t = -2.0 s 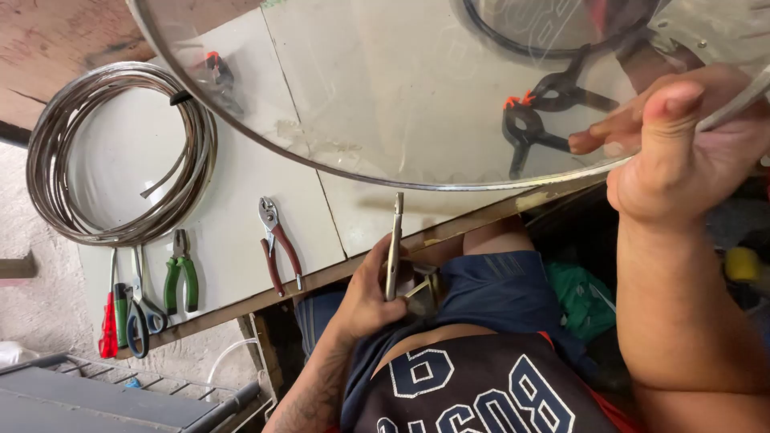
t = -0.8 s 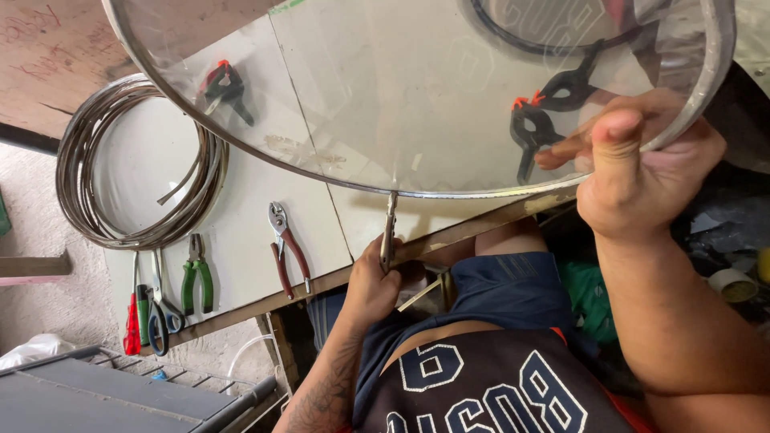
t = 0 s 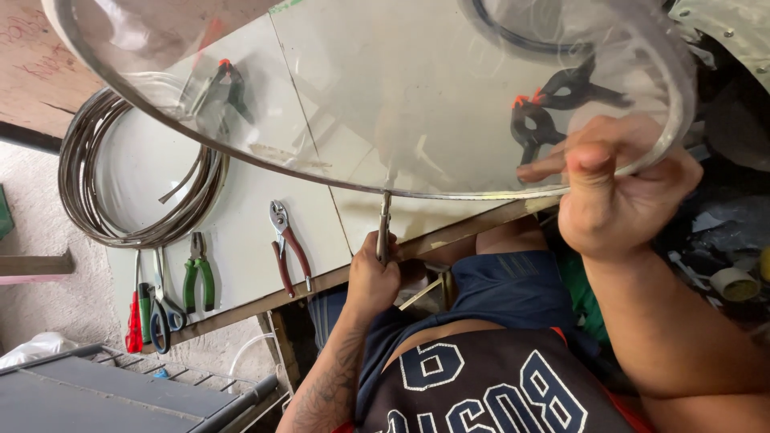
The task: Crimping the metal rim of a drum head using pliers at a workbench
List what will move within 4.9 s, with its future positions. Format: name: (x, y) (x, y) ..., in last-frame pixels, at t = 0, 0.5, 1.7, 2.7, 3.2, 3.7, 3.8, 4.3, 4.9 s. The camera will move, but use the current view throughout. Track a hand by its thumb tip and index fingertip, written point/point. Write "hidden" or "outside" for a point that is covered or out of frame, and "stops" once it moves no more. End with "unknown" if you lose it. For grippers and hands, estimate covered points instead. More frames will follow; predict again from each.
clear drum head with silver rim: (379, 72) (369, 77) (329, 102) (350, 73) (338, 81) (350, 69) (345, 68) (347, 69) (351, 62)
silver locking pliers: (384, 229) (384, 223) (389, 221) (390, 220) stops
left hand: (386, 266)/(392, 244) (387, 260)/(394, 235) (393, 255)/(403, 242) (391, 259)/(401, 242) (392, 257)/(402, 236) (395, 255)/(403, 236) (395, 256)/(405, 236) (401, 253)/(405, 233) (402, 253)/(407, 233)
right hand: (577, 138)/(569, 153) (577, 142)/(566, 154) (550, 168)/(522, 184) (563, 147)/(534, 173) (565, 160)/(533, 178) (569, 153)/(536, 176) (566, 156)/(537, 176) (566, 154)/(538, 171) (565, 152)/(521, 180)

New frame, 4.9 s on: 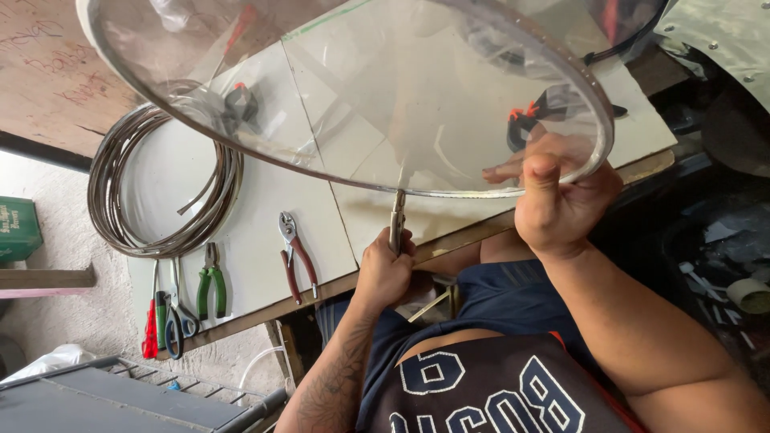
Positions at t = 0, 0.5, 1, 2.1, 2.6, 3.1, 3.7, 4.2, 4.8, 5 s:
clear drum head with silver rim: (346, 79) (334, 87) (328, 87) (339, 76) (389, 99) (363, 98) (343, 120) (334, 117) (328, 106) (334, 99)
silver locking pliers: (397, 225) (398, 225) (398, 224) (406, 224) (379, 223) (382, 218) (384, 214) stops
left hand: (404, 259)/(409, 240) (403, 255)/(407, 247) (403, 254)/(409, 246) (415, 253)/(422, 242) (380, 250)/(385, 240) (386, 248)/(394, 228) (385, 245)/(395, 225) (390, 242)/(399, 224) (393, 229)/(397, 226) (387, 238)/(395, 229)
right hand: (537, 152)/(505, 182) (530, 155)/(503, 191) (530, 156)/(505, 191) (533, 166)/(520, 175) (584, 147)/(568, 147) (562, 145)/(527, 177) (542, 162)/(510, 172) (529, 161)/(508, 180) (534, 153)/(509, 176) (540, 153)/(510, 175)

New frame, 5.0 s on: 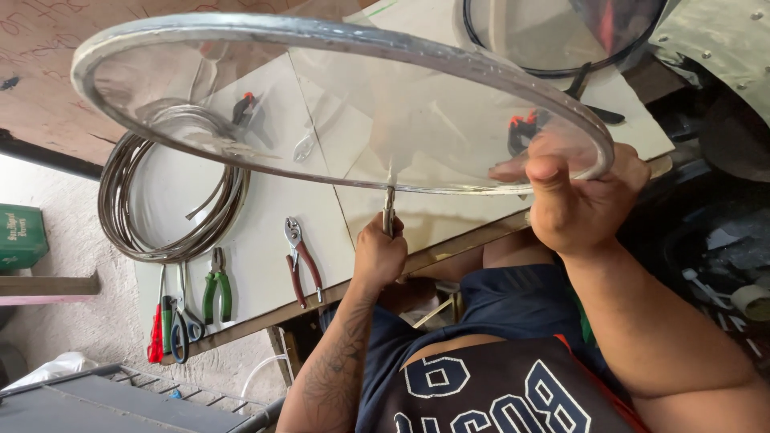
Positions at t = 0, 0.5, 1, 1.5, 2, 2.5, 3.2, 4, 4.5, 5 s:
clear drum head with silver rim: (344, 103) (340, 108) (337, 109) (338, 112) (354, 135) (409, 67) (418, 96) (422, 97) (402, 97) (366, 109)
silver locking pliers: (389, 214) (391, 215) (394, 214) (397, 214) (387, 211) (379, 280) (394, 328) (403, 258) (394, 250) (386, 244)
left hand: (391, 242)/(399, 234) (394, 241)/(401, 235) (401, 236)/(406, 227) (403, 242)/(411, 231) (391, 235)/(396, 230) (391, 307)/(399, 308) (393, 380)/(411, 337) (424, 302)/(409, 252) (394, 285)/(403, 254) (392, 269)/(396, 257)
right hand: (540, 152)/(511, 175) (543, 157)/(504, 172) (541, 159)/(504, 176) (539, 165)/(502, 183) (534, 166)/(529, 141) (574, 91)/(564, 116) (545, 91)/(537, 108) (606, 78)/(587, 133) (614, 130)/(598, 145) (571, 148)/(554, 184)

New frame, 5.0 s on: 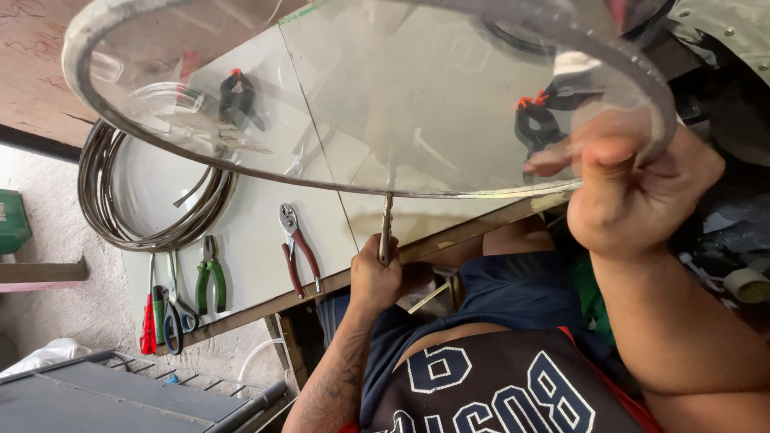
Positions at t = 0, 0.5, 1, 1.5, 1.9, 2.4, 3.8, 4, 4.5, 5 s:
clear drum head with silver rim: (371, 88) (371, 90) (368, 84) (353, 87) (375, 65) (363, 65) (370, 56) (368, 53) (376, 47) (369, 37)
silver locking pliers: (385, 231) (386, 230) (389, 227) (387, 221) (392, 221) (390, 220) (399, 219) stops
left hand: (392, 257)/(395, 244) (393, 265)/(397, 233) (396, 264)/(400, 234) (392, 256)/(398, 240) (401, 256)/(403, 234) (397, 258)/(401, 236) (401, 257)/(410, 240) (402, 253)/(409, 239) (405, 252)/(413, 230) (405, 250)/(416, 226)
right hand: (601, 135)/(578, 174) (603, 129)/(584, 165) (596, 112)/(564, 150) (587, 129)/(540, 158) (600, 110)/(571, 128) (594, 111)/(562, 125) (609, 102)/(558, 132) (617, 112)/(564, 144) (621, 92)/(563, 143) (619, 96)/(562, 128)

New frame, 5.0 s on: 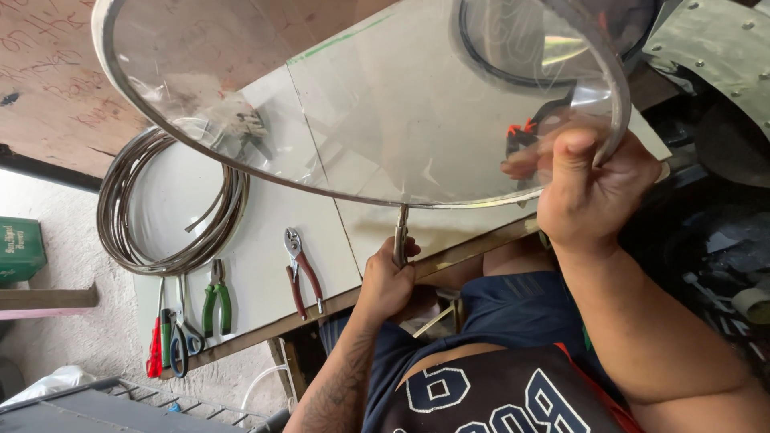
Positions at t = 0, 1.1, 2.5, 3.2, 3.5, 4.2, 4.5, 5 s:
clear drum head with silver rim: (361, 79) (338, 94) (338, 87) (395, 132) (408, 217) (417, 210) stops
silver locking pliers: (401, 237) (405, 234) (412, 235) (369, 259) (293, 249) (246, 241) (260, 259) (260, 259)
left hand: (404, 270)/(414, 247) (412, 262)/(417, 255) (418, 264)/(423, 254) (386, 279)/(386, 254) (311, 270)/(311, 258) (259, 252)/(235, 243) (266, 274)/(256, 259) (366, 346)/(356, 329)
right hand: (577, 125)/(536, 153) (571, 152)/(525, 179) (575, 147)/(524, 178) (480, 172)/(495, 168) (466, 270)/(466, 240) (506, 289)/(511, 266) (544, 298)/(548, 279) (510, 304)/(510, 287)

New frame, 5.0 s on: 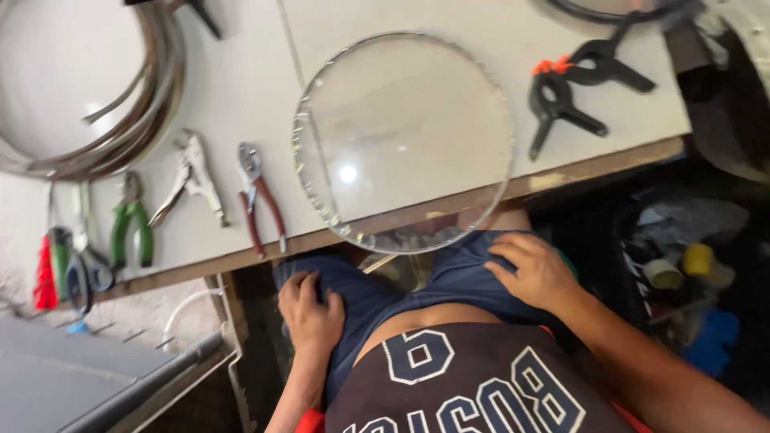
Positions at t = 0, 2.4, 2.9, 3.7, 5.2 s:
clear drum head with silver rim: (403, 143) (403, 143) (403, 143) (428, 146) (444, 93)
red-handled slip-joint pliers: (257, 194) (257, 194) (257, 194) (285, 292) (280, 312)
left hand: (328, 294)/(318, 275) (316, 328)/(307, 314) (279, 245)/(255, 232) (291, 332)/(294, 306) (294, 326)/(289, 327)
right hand: (487, 265)/(490, 247) (640, 350)/(601, 344) (456, 269)/(452, 265) (477, 230)/(469, 232) outside

